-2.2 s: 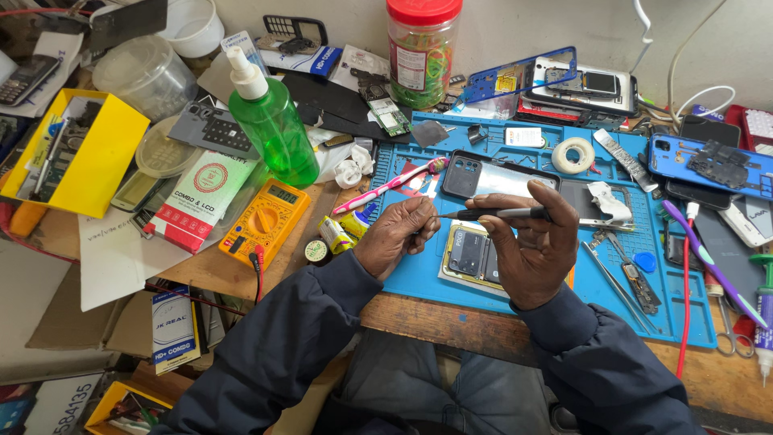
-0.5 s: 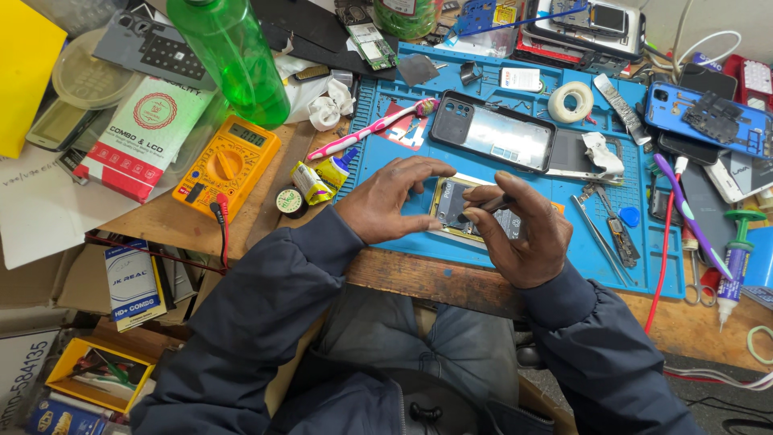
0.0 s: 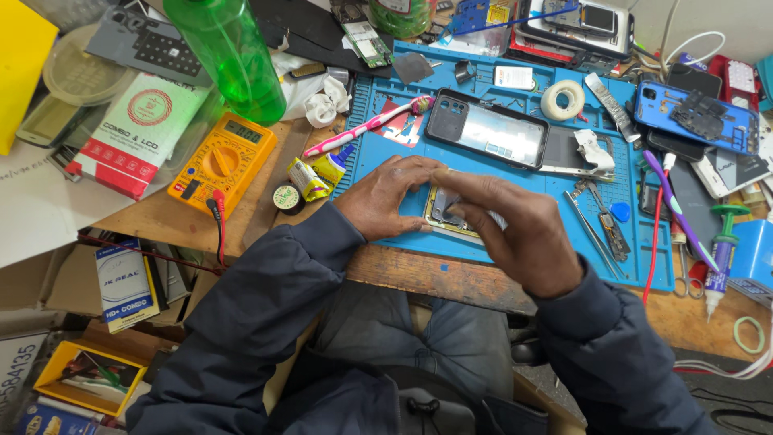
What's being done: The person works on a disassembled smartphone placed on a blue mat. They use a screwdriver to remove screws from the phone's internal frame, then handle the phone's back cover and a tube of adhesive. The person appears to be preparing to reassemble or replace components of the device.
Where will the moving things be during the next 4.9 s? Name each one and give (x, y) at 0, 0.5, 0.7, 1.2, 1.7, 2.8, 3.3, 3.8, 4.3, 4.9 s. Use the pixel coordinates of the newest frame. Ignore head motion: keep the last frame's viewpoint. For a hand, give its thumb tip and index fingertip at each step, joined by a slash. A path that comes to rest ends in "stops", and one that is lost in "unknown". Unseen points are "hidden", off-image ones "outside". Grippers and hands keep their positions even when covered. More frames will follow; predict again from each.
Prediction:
black and silver precision screwdriver: (464, 203) (462, 199) (463, 199) (460, 206) (463, 151) (490, 165) (490, 166) (486, 170) (445, 173) (451, 172)
opened yellow smartphone with exposed battery: (471, 215) (473, 214) (469, 213) (467, 218) (468, 211) (468, 211) (468, 211) (470, 209) (456, 211) (465, 210)
left hand: (426, 231)/(440, 175) (426, 231)/(447, 175) (427, 230)/(445, 175) (426, 235)/(444, 179) (379, 138)/(372, 79) (413, 182)/(424, 168) (416, 185)/(424, 171) (429, 234)/(446, 157) stops
right hand: (455, 211)/(452, 172) (447, 214)/(446, 170) (449, 213)/(444, 169) (461, 216)/(461, 172) (459, 155)/(481, 105) (489, 161)/(515, 123) (487, 162)/(514, 125) (483, 171)/(513, 124) (431, 185)/(433, 137) (438, 189)/(435, 143)

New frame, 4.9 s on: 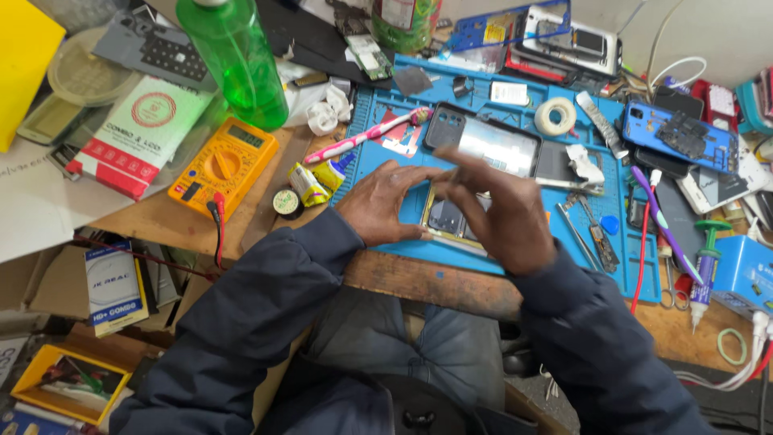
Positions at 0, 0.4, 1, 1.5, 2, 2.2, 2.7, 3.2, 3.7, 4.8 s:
black and silver precision screwdriver: (451, 184) (439, 191) (680, 196) (647, 263) (713, 209) (671, 112) (655, 119) (614, 122) (612, 125) (622, 220)
opened yellow smartphone with exposed battery: (461, 220) (454, 223) (489, 221) (502, 219) (509, 221) (508, 214) (508, 214) (508, 214) (508, 214) (509, 220)
clear phone back cover with black rim: (482, 139) (482, 139) (482, 139) (482, 139) (482, 139) (497, 144) (497, 152) (507, 150) (508, 152) (509, 144)
left hand: (423, 239)/(439, 173) (424, 238)/(441, 173) (433, 241)/(454, 189) (454, 259)/(468, 199) (457, 215)/(493, 180) (496, 144)/(507, 144) (490, 157)/(500, 152) (489, 118)/(510, 100) (493, 123)/(502, 99) (508, 260)/(531, 206)
right hand: (437, 200)/(436, 156) (430, 197)/(428, 149) (667, 189)/outside (652, 253)/(726, 246) (693, 205)/outside (671, 105)/(754, 68) (658, 112)/(730, 81) (608, 123)/(654, 87) (601, 124)/(643, 92) (613, 223)/(659, 208)

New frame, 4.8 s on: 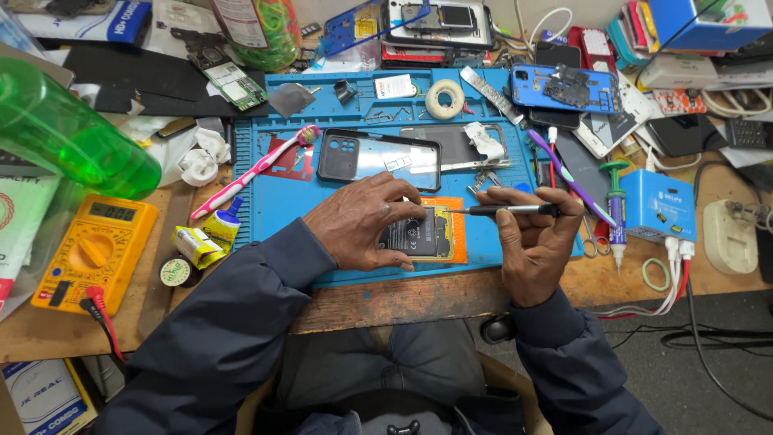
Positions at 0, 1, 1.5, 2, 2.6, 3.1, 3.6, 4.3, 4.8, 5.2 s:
black and silver precision screwdriver: (507, 210) (496, 216) (493, 215) (495, 217) (491, 217) (452, 184) (465, 179) (465, 182) (473, 127) (435, 139)
left hand: (409, 277)/(423, 212) (409, 277)/(419, 214) (407, 269)/(434, 216) (408, 268)/(426, 209) (411, 272)/(427, 210) (411, 264)/(423, 196) (411, 259)/(417, 200) (412, 260)/(417, 202) (314, 75)/(308, 52) (264, 54)/(263, 34)
right hand: (501, 214)/(536, 193) (491, 221)/(523, 203) (488, 220)/(520, 201) (488, 222)/(523, 203) (484, 220)/(515, 195) (438, 197)/(435, 148) (449, 195)/(459, 144) (446, 191)/(458, 142) (466, 130)/(496, 72) (427, 144)/(445, 94)

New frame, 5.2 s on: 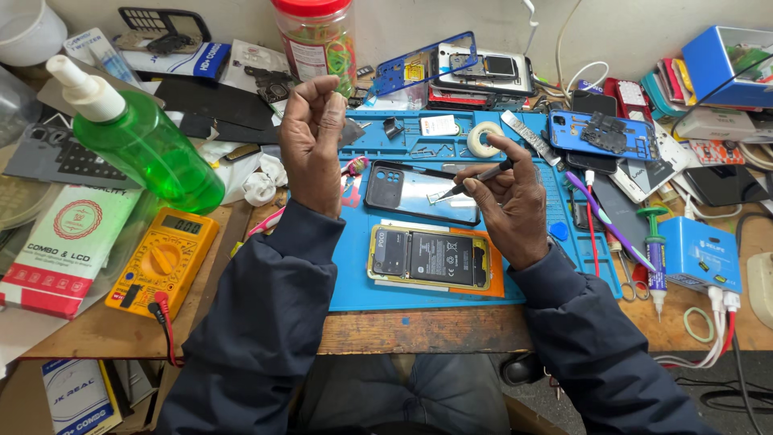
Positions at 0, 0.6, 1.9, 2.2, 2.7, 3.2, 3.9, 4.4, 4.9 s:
black and silver precision screwdriver: (478, 179) (501, 180) (560, 246) (551, 255) (553, 243) stops
opened yellow smartphone with exposed battery: (429, 257) (429, 257) (429, 257) (447, 256) (451, 260) stops
left hand: (337, 101)/(337, 84) (438, 211)/(437, 196) (439, 209)/(439, 203) (462, 279)/(473, 233) (466, 272)/(477, 248) (466, 276)/(478, 255) (466, 284)/(482, 259) stops
right hand: (470, 183)/(490, 140) (498, 179)/(537, 130) (550, 248)/(603, 212) (540, 256)/(587, 222) (549, 242)/(588, 210) (545, 241)/(581, 209) (548, 243)/(589, 210) stops

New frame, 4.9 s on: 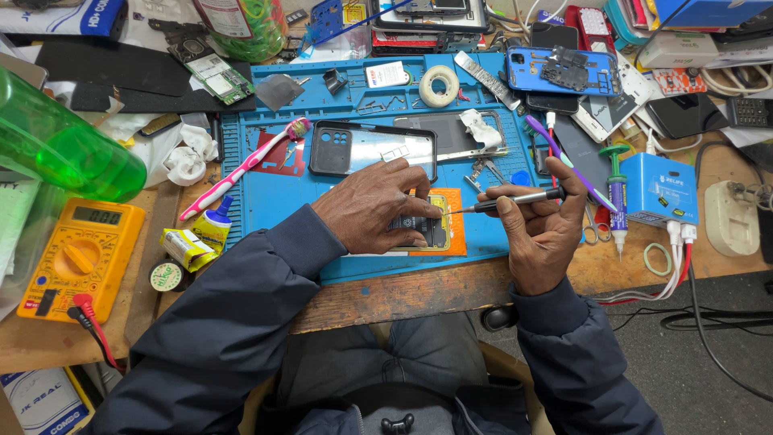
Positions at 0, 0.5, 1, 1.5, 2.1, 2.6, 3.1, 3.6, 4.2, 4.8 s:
black and silver precision screwdriver: (507, 202) (508, 205) (486, 205) (492, 206) (491, 206) (503, 200) (508, 200) (505, 202) (499, 211) (472, 186)
left hand: (421, 252)/(438, 221) (421, 268)/(436, 209) (419, 270)/(434, 213) (417, 270)/(434, 215) (417, 267)/(440, 214) (418, 264)/(441, 220) (423, 245)/(433, 217) (421, 247)/(435, 219) (421, 247)/(436, 219) (419, 268)/(437, 218)
right hand: (503, 201)/(547, 161) (500, 205)/(541, 168) (474, 210)/(500, 167) (480, 209)/(508, 169) (478, 210)/(507, 170) (492, 200)/(534, 158) (501, 199)/(546, 159) (497, 202)/(540, 161) (492, 214)/(535, 176) (457, 195)/(473, 145)

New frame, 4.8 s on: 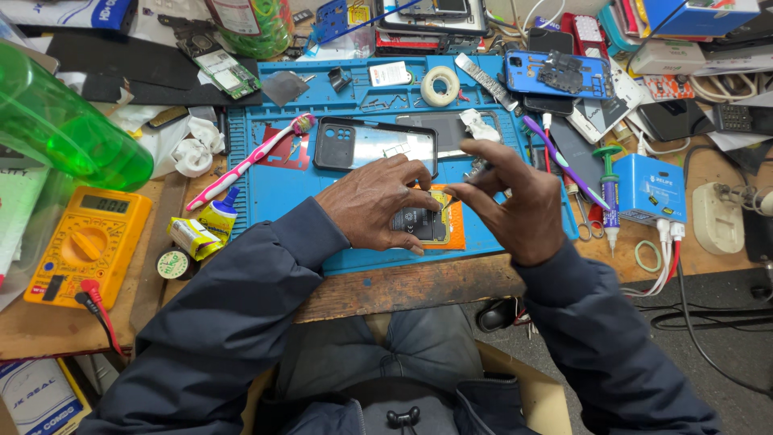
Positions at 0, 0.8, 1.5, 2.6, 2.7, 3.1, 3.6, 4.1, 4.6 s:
black and silver precision screwdriver: (471, 181) (468, 187) (492, 167) (400, 116) (400, 115) (461, 124) (519, 216) (512, 215) (510, 215)
opened yellow smartphone with exposed battery: (408, 222) (409, 221) (402, 216) (383, 219) (383, 219) (383, 219) (412, 215) stops
left hand: (419, 262)/(436, 214) (413, 245)/(429, 209) (419, 228)/(433, 189) (225, 39)/(259, 23) (226, 42)/(262, 25) (339, 79)/(337, 64) (422, 239)/(435, 199) stops
right hand: (457, 190)/(472, 140) (458, 203)/(453, 152) (485, 165)/(506, 108) (398, 117)/(412, 72) (397, 118)/(411, 73) (460, 125)/(498, 86) (519, 215)/(558, 186) (512, 216)/(550, 185) (510, 216)/(548, 185)

